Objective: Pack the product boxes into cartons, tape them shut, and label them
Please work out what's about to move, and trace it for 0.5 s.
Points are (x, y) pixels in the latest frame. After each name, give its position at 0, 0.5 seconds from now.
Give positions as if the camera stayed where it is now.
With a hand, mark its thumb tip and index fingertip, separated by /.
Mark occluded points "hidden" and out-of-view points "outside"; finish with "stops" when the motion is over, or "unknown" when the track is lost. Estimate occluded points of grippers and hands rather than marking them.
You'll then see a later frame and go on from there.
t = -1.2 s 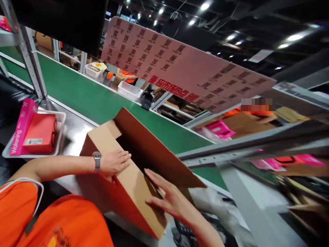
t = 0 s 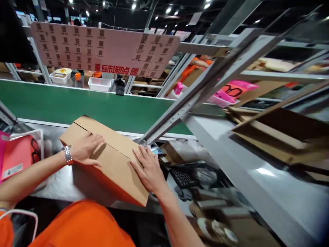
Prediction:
left hand: (99, 161)/(104, 137) (88, 129)/(83, 127)
right hand: (132, 160)/(132, 149) (130, 156)/(149, 144)

